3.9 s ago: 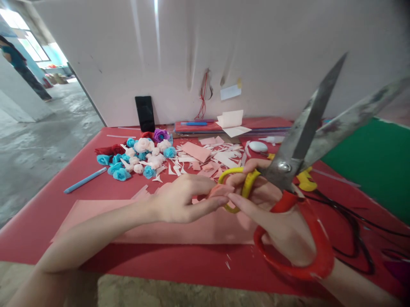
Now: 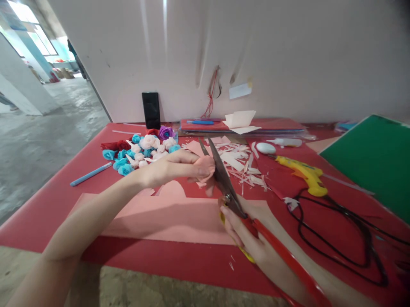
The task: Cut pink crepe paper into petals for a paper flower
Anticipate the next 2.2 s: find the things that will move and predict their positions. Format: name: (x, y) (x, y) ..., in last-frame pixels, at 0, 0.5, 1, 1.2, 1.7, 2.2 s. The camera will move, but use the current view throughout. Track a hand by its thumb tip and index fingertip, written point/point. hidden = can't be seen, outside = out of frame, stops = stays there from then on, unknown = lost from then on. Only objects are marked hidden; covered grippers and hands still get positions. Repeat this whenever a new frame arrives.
large scissors with red and yellow handles: (231, 203) (238, 193) (261, 173) (274, 161) (244, 167) (266, 161)
small folded pink crepe paper piece: (205, 168) (201, 172) (216, 198) (223, 198) (226, 197) (224, 182)
left hand: (213, 173)/(191, 186) (207, 176)/(195, 194) (215, 211)/(203, 215) (228, 175)/(221, 214) (233, 201)/(220, 207) (230, 183)/(223, 189)
right hand: (225, 207)/(222, 218) (222, 196)/(227, 208) unknown

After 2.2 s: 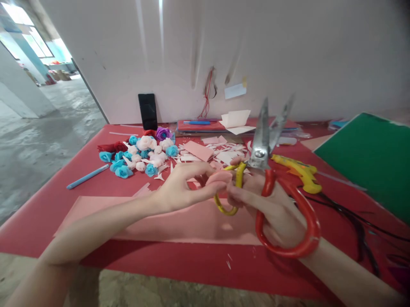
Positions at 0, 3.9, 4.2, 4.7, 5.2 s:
large scissors with red and yellow handles: (259, 160) (228, 202) (225, 202) (224, 197) (224, 198)
small folded pink crepe paper piece: (219, 182) (202, 168) (195, 168) (196, 164) (198, 171)
left hand: (224, 182)/(218, 189) (211, 169)/(189, 192) (207, 169)/(179, 187) (209, 164)/(181, 184) (210, 174)/(182, 192)
right hand: (225, 183)/(225, 182) (225, 219)/(212, 220) (228, 213)/(216, 222) (219, 211)/(210, 217) (212, 208)/(220, 226)

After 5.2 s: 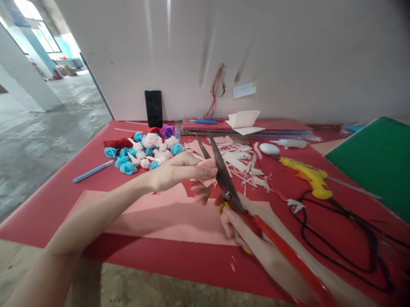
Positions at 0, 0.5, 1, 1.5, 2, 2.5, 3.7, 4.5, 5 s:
large scissors with red and yellow handles: (231, 199) (229, 203) (238, 185) (247, 168) (278, 165) (327, 178) hidden (237, 201) (238, 202)
small folded pink crepe paper piece: (208, 171) (200, 172) (196, 175) (213, 204) (226, 214) (233, 221) (219, 178) (213, 172) (214, 172)
left hand: (220, 173)/(190, 191) (212, 176)/(177, 179) (206, 180)/(178, 181) (209, 215)/(197, 217) (232, 186)/(210, 223) (233, 224)/(224, 227) (227, 178)/(208, 197) (222, 171)/(197, 193) (225, 172)/(200, 192)

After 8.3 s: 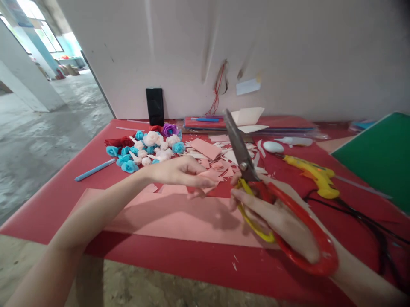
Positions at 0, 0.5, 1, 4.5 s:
large scissors with red and yellow handles: (249, 173) (265, 163) (252, 165) (250, 194)
small folded pink crepe paper piece: (207, 182) (224, 202) (229, 202) (201, 195)
left hand: (215, 187)/(197, 199) (231, 186)/(219, 213) (223, 177)/(233, 182) (206, 187)/(196, 213)
right hand: (230, 187)/(233, 193) (232, 190)/(238, 196) (236, 190)/(238, 189) (221, 215)/(221, 205)

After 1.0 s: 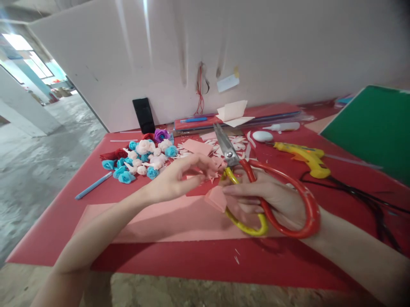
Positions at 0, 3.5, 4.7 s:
large scissors with red and yellow handles: (233, 160) (234, 188) hidden
small folded pink crepe paper piece: (217, 199) (188, 196) (203, 215)
left hand: (207, 176)/(217, 179) (191, 188)/(186, 213) (202, 219)/(197, 217)
right hand: (220, 186)/(224, 184) (210, 212)/(212, 202) unknown

